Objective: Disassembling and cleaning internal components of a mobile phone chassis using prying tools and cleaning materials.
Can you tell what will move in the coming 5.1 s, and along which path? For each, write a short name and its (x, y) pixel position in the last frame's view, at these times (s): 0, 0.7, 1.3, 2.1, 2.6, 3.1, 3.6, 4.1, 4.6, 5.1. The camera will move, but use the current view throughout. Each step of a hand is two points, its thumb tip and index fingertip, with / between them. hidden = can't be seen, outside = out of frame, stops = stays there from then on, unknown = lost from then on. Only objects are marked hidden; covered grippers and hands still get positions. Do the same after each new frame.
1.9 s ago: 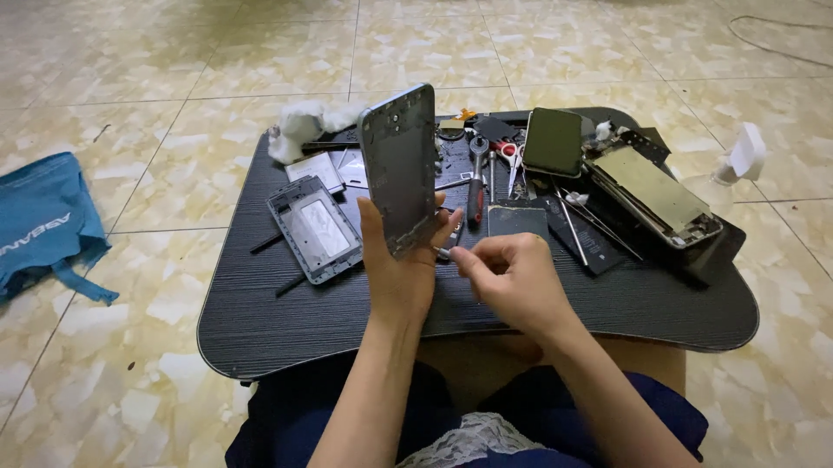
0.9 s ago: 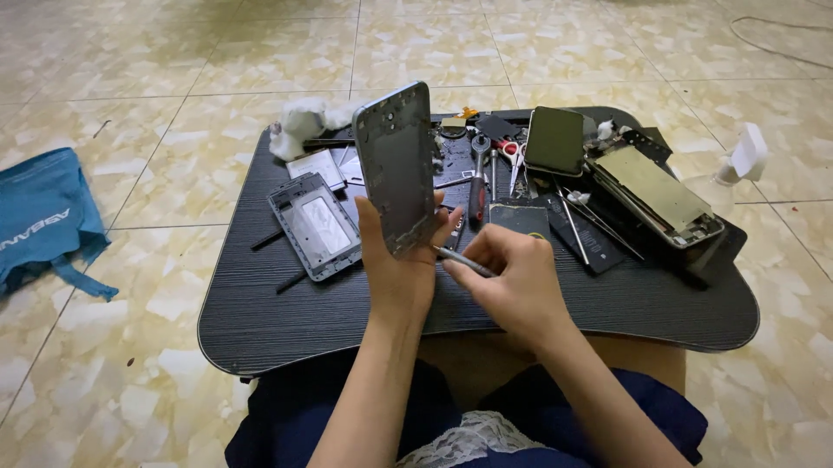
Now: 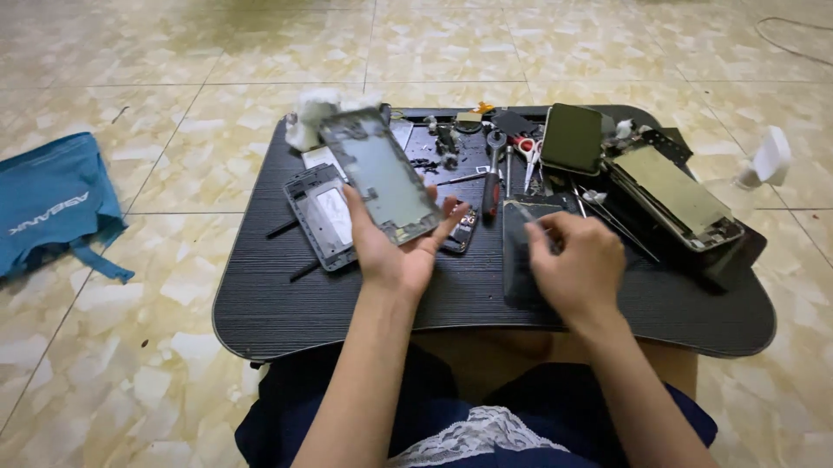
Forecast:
silver phone chassis: (380, 175) (397, 188) (415, 188) (438, 171) (436, 177) (442, 178) (452, 177) (396, 179) (363, 191) (367, 189)
grey precision screwdriver: (536, 226) (555, 213) (554, 227) stops
left hand: (341, 182)/(403, 173) (354, 191)/(413, 175) (369, 187)/(428, 176) (411, 173)/(480, 202) (411, 176)/(471, 216) (414, 175)/(474, 216) (427, 188)/(471, 235) (344, 172)/(421, 176) (332, 174)/(400, 182) (329, 176)/(389, 194)
right hand: (532, 229)/(539, 232) (537, 204)/(539, 191) (454, 248)/(454, 233) (465, 252)/(466, 254) (463, 256)/(470, 259) (457, 263)/(458, 264) (459, 261)/(461, 265) (483, 248)/(493, 258) (464, 248)/(472, 251) (457, 242)/(462, 247)

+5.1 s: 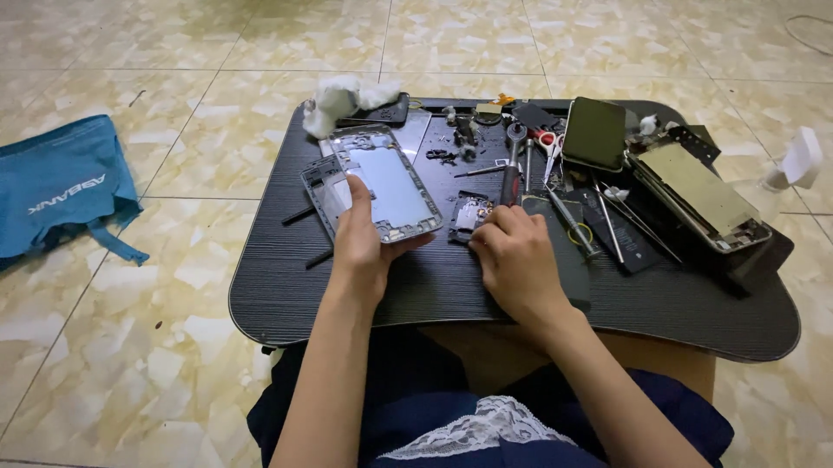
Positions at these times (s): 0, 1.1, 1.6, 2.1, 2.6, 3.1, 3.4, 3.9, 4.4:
silver phone chassis: (385, 183) (465, 236) (456, 243) stops
small black phone module: (471, 217) (535, 179) (525, 185) (497, 201) (496, 196) (475, 215) (489, 223) (494, 222) (504, 223)
left hand: (342, 171)/(401, 189) (444, 217)/(440, 243) (450, 212)/(433, 228) (461, 198)/(468, 207) (446, 189)/(460, 207) (448, 208)/(445, 205) (464, 214)/(464, 208) (470, 212)/(466, 206) (489, 224)/(488, 221)
right hand: (469, 239)/(473, 244) (572, 200)/(566, 207) (565, 198)/(557, 205) (540, 208)/(531, 216) (520, 217)/(528, 208) (504, 249)/(499, 212) (507, 231)/(523, 192) (520, 228)/(533, 196) (525, 229)/(545, 210)

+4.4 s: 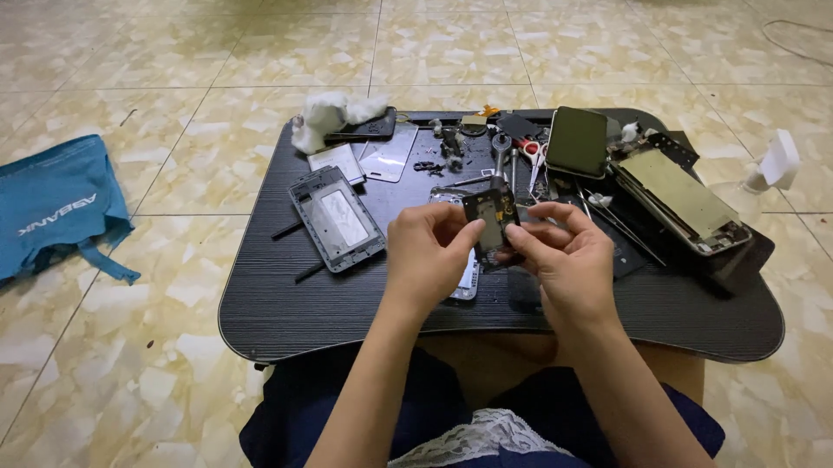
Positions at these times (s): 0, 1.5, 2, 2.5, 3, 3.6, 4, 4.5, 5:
silver phone chassis: (465, 269) (465, 269) (465, 269) (465, 269) (465, 269) (452, 215) stops
small black phone module: (492, 225) (522, 125) stops
large cotton wad: (324, 117) (324, 117) (324, 117) (324, 117) (324, 117) (324, 117) (324, 117) (324, 117) (313, 132)
left hand: (477, 226)/(476, 224) (435, 113)/(440, 125) (513, 114)/(505, 111) (509, 148)/(501, 161) (460, 155)/(434, 164) (468, 242)/(408, 207) (426, 184)/(381, 169) (355, 126)/(340, 109) (356, 117)/(363, 104)
right hand: (513, 230)/(532, 211) (550, 123)/(568, 113) (606, 109)/(557, 110) (613, 146)/(607, 138) (612, 132)/(599, 153) (550, 169)/(555, 140) (535, 165)/(537, 163) (486, 172)/(468, 121) (389, 116)/(384, 104)

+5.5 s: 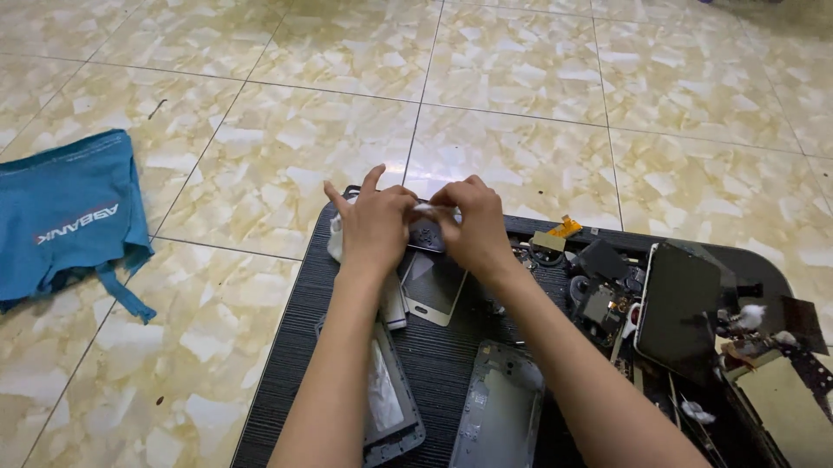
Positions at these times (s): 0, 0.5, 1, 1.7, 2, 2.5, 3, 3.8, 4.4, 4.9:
large cotton wad: (338, 237) (342, 235) (344, 225) (356, 222) (355, 220) (360, 214) (395, 219) (303, 230) stops
small cotton piece: hidden hidden (445, 222) (427, 221) (432, 227) (425, 234) (467, 237) (595, 242) (735, 288) (741, 290)
clear spray bottle with white trigger: outside outside outside outside outside outside outside outside (822, 373) outside
left hand: (405, 213)/(417, 215) (417, 208)/(426, 210) (424, 224)/(425, 215) (421, 224)/(427, 218) (427, 228)/(436, 221) (408, 215)/(421, 216) (400, 220)/(395, 203) (596, 239)/(591, 237) (731, 274)/(719, 270) (738, 282)/(727, 272)
right hand: (428, 210)/(432, 209) (427, 211)/(431, 213) (436, 228)/(444, 214) (429, 220)/(439, 232) (435, 224)/(443, 234) (427, 228)/(429, 231) (472, 229)/(475, 228) (647, 252)/(657, 251) (784, 333)/(819, 332) (810, 359)/(799, 319)

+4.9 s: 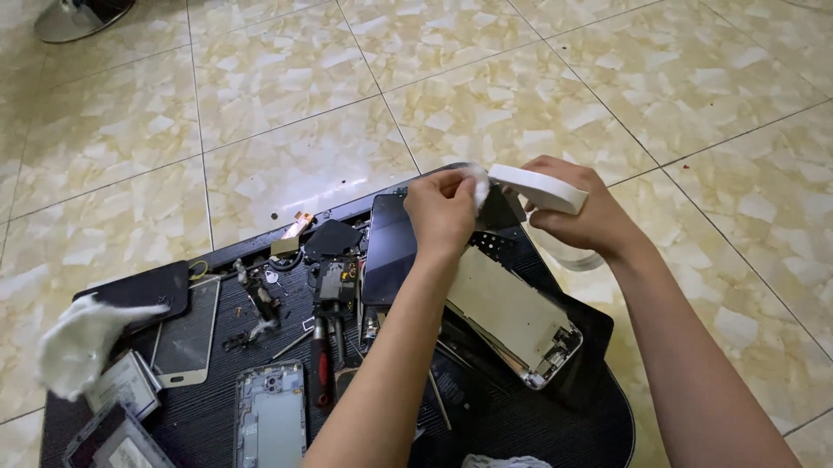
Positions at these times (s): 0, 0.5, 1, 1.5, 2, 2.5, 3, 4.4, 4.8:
small cotton piece: (478, 186) (472, 184) (471, 182) (462, 197) (422, 242) (400, 281) (406, 270) (297, 360) (290, 381)
clear spray bottle with white trigger: (560, 218) (555, 224) (565, 233) (555, 225) (688, 281) (688, 281) (688, 281) (447, 364) outside
left hand: (469, 181)/(465, 176) (465, 180)/(460, 172) (459, 179)/(455, 170) (451, 196)/(445, 188) (409, 243)/(406, 234) (386, 281)/(382, 266) (396, 275)/(395, 261) (281, 362)/(283, 345) (272, 384)/(278, 370)
right hand: (534, 220)/(513, 191) (524, 222)/(514, 206) (540, 222)/(530, 192) (517, 222)/(545, 181) (560, 242)/(573, 214) (422, 309)/(417, 300) (436, 272)/(435, 271) (456, 346)/(508, 297) (483, 338)/(488, 334)

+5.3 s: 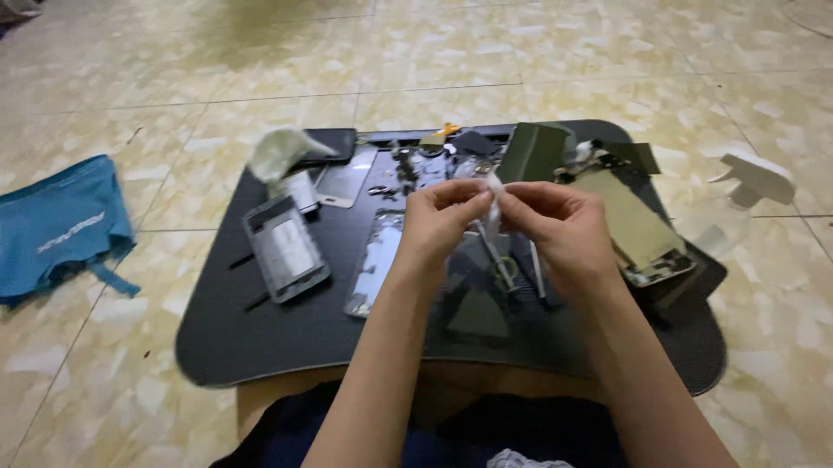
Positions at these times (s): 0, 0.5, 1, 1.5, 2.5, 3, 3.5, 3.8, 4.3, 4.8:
silver phone chassis: (377, 263) (377, 263) (437, 226) (435, 223) (432, 229) stops
small cotton piece: (493, 198) (478, 201) (444, 223) (432, 228) (434, 224) (426, 206) (432, 202) (420, 191) (426, 189) (428, 193)
left hand: (493, 194)/(485, 186) (466, 255)/(399, 191) (471, 267)/(398, 209) (467, 265)/(400, 211) (464, 261)/(396, 216) (463, 262)/(398, 218) stops
right hand: (497, 200)/(505, 189) (484, 210)/(488, 198) (452, 227)/(442, 231) (451, 232)/(436, 241) (464, 246)/(426, 231) (441, 218)/(427, 208) (441, 209)/(433, 204) (428, 212)/(427, 196) (428, 206)/(432, 191) (432, 208)/(434, 198)

